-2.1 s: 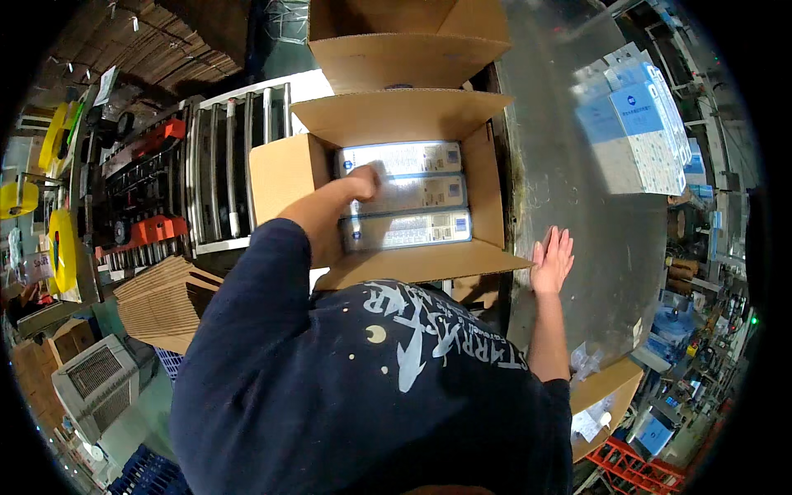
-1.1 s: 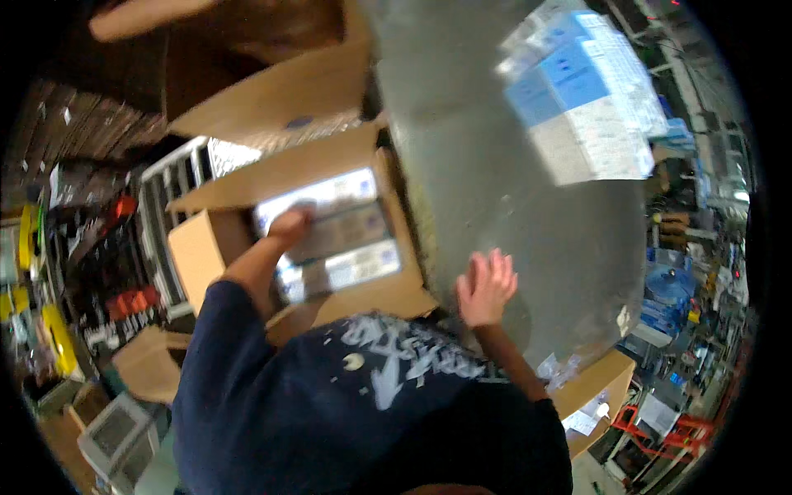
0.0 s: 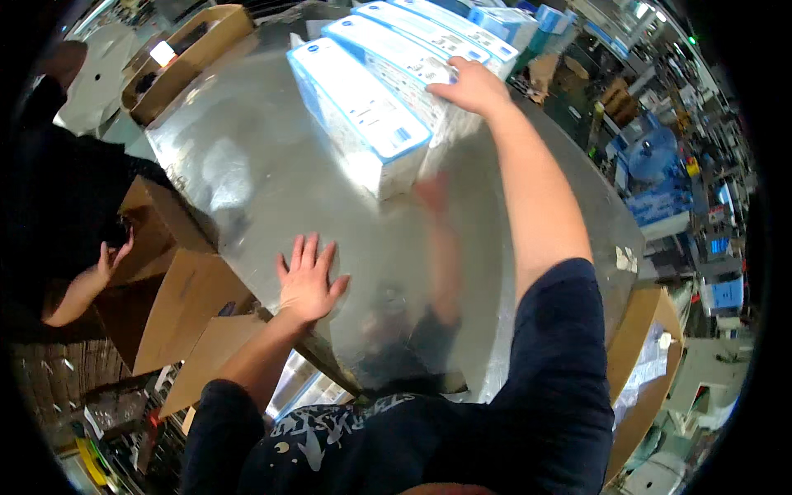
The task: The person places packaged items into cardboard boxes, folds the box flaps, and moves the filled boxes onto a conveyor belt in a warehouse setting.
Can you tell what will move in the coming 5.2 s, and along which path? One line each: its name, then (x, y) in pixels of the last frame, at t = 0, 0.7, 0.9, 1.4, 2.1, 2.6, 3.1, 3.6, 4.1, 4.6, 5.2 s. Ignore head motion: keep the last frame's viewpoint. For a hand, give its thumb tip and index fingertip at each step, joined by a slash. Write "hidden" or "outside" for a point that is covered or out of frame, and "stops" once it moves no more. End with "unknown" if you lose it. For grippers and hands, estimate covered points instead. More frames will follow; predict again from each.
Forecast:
brown cardboard box: (247, 365) (247, 365) (247, 365) (247, 365) (247, 365) (247, 365) (270, 408) (255, 424) (266, 427) (229, 416) (169, 443)
three blue and white packages: (386, 84) (347, 98) (329, 112) (382, 310) (256, 422) (273, 426) (276, 422) (265, 440) hidden hidden hidden
left hand: (341, 281)/(327, 245) (305, 258)/(292, 235) (258, 186)/(285, 180) (326, 363)/(328, 321) (244, 423)/(227, 392) (232, 397)/(238, 384) (201, 457)/(195, 445) outside/(270, 481) (253, 445)/(222, 431) (187, 411)/(175, 398) (163, 454)/(148, 448)
right hand: (433, 88)/(451, 62) (388, 89)/(403, 60) (384, 122)/(388, 91) (479, 287)/(456, 269) (329, 414)/(320, 377) (300, 428)/(270, 400) (330, 415)/(328, 362) (311, 436)/(292, 420) (246, 410)/(251, 396) (256, 403)/(267, 383) (154, 430)/(148, 409)

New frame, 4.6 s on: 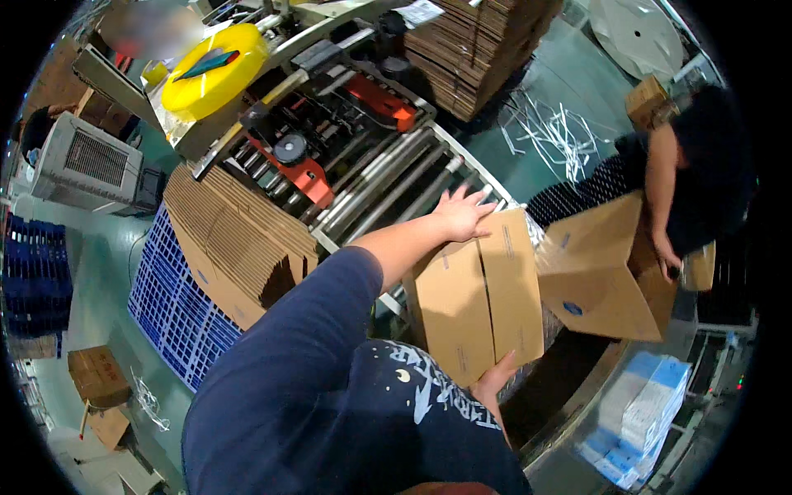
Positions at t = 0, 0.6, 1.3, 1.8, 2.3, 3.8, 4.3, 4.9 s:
brown cardboard box: (476, 295) (389, 142) (354, 102) hidden hidden hidden hidden hidden
brown cardboard box: hidden hidden (199, 272) (206, 283) (364, 442) (560, 395) (565, 384) (542, 367)
left hand: (489, 238)/(493, 213) (394, 142)/(390, 107) (238, 307)/(238, 280) (255, 311)/(254, 310) (428, 423)/(423, 416) (492, 375)/(488, 348) (481, 357)/(523, 306) (416, 300)/(420, 299)
right hand: (514, 351)/(516, 350) (443, 150)/(469, 149) (361, 156)/(375, 148) (416, 299)/(418, 296) (452, 444)/(473, 427) (544, 415)/(548, 412) (634, 367)/(650, 353) (581, 391)/(596, 380)

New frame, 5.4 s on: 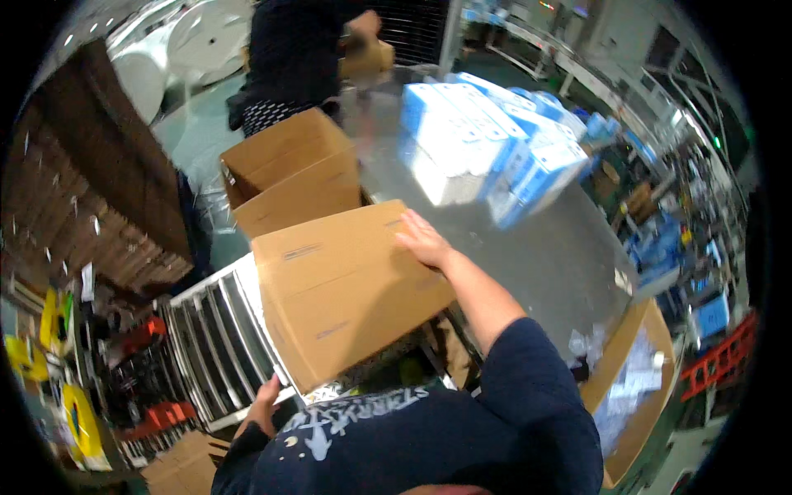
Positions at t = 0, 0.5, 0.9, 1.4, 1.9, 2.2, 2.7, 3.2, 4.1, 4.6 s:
brown cardboard box: (353, 291) (251, 338) (336, 319) (308, 330) (325, 290) (341, 312) stops
three blue and white packages: (542, 146) (542, 146) (542, 146) (542, 146) (548, 151) (517, 167) (505, 158) (501, 192) (471, 230) (449, 189)
left hand: (276, 373)/(283, 385) (167, 383)/(168, 368) (294, 376)/(288, 354) (267, 377)/(241, 354) (386, 279)/(386, 261) (453, 255)/(457, 231) (452, 253)/(457, 230) (450, 256)/(455, 232) (409, 234)/(413, 228) (362, 262)/(366, 227)
right hand: (400, 237)/(406, 215) (367, 298)/(353, 302) (414, 261)/(407, 236) (384, 321)/(387, 301) (529, 177)/(523, 143) (523, 144)/(535, 128) (517, 159)/(522, 134) (531, 154)/(540, 136) (524, 250)/(524, 212) (492, 291)/(504, 240)

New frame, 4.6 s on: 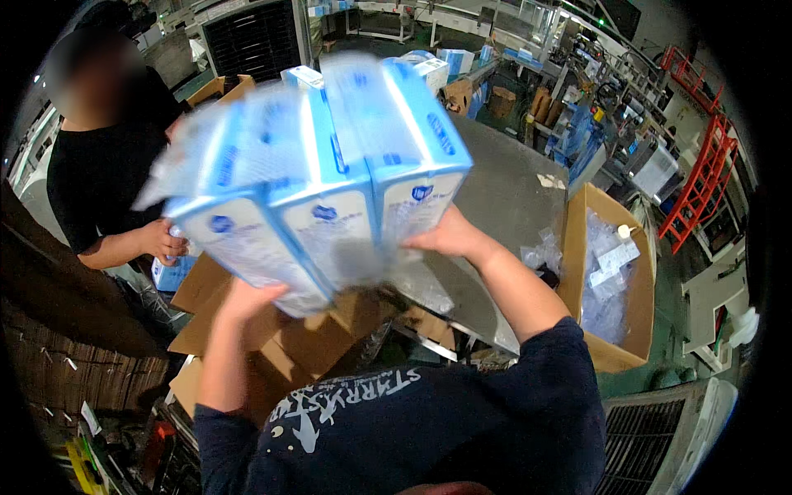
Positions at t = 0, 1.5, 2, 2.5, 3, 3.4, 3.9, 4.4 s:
three blue and white packages: (319, 186) (304, 362) (322, 354) stops
small clear plastic packet: hidden (550, 252) (351, 267) hidden hidden hidden hidden hidden
three blue and white packages: hidden hidden (402, 102) (402, 102) (402, 102) (402, 102) (406, 111) (410, 138)
left hand: (277, 287)/(270, 254) (330, 364)/(312, 346) (342, 280)/(339, 259) (304, 377)/(304, 380) (294, 363)/(288, 363) (299, 264)/(296, 257) (343, 224)/(327, 207) (337, 219)/(321, 202)
right hand: (404, 256)/(396, 205) (551, 251)/(555, 241) (369, 258)/(356, 247) (409, 303)/(406, 275) unknown

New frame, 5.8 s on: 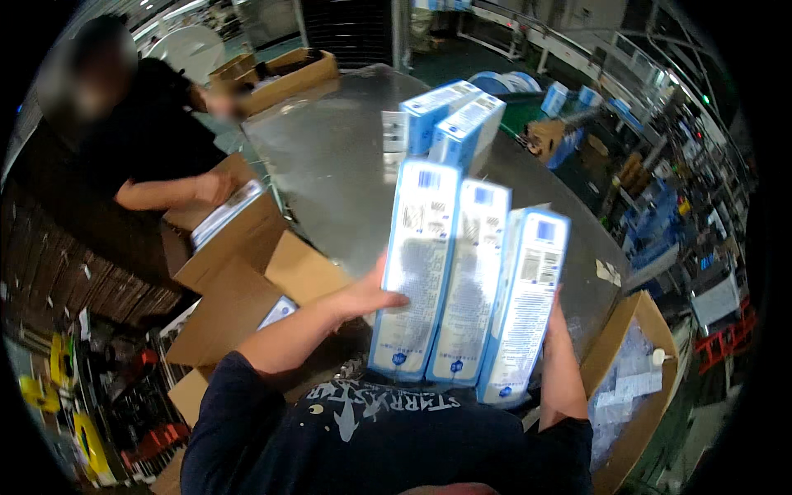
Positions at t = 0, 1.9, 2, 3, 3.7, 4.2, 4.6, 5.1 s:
brown cardboard box: (254, 322) (259, 369) (256, 370) (239, 360) (134, 386) (122, 408) (122, 408) hidden
three blue and white packages: (468, 282) (283, 366) (281, 365) hidden hidden hidden hidden hidden
left hand: (406, 300)/(404, 243) (225, 440)/(210, 441) (217, 449)/(200, 454) (197, 356)/(204, 348) (138, 373)/(126, 369) (226, 490)/(202, 483) outside outside
right hand: (548, 273)/(519, 274) (318, 293)/(310, 270) (321, 275)/(315, 251) (291, 310)/(300, 308) (150, 355)/(158, 340) (150, 410)/(160, 409) (279, 397)/(279, 390) (346, 369)/(345, 362)

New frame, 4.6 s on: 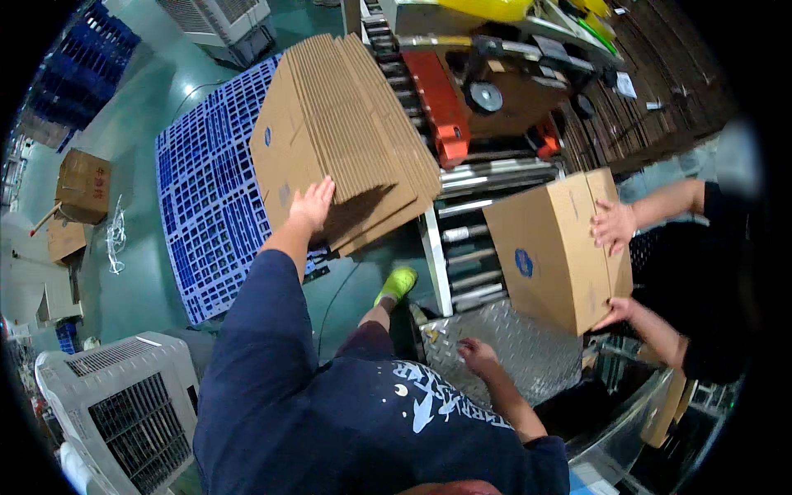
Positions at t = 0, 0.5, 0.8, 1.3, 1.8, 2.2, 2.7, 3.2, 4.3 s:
brown cardboard box: (275, 155) (268, 153) (272, 145) (268, 156) (323, 256) (525, 373) (536, 418) (552, 393) (515, 323)
left hand: (317, 224)/(329, 182) (305, 236)/(315, 202) (305, 206)/(319, 187) (294, 202)/(297, 199) (339, 254)/(335, 246) outside (612, 394)/(637, 368) (631, 340)/(633, 309) (523, 336)/(581, 302)
right hand: (459, 350)/(463, 343) (454, 418)/(458, 412) (444, 426)/(449, 422) (484, 335)/(485, 306) outside outside/(611, 476) outside/(560, 470) (545, 478)/(566, 479) (611, 396)/(610, 399)

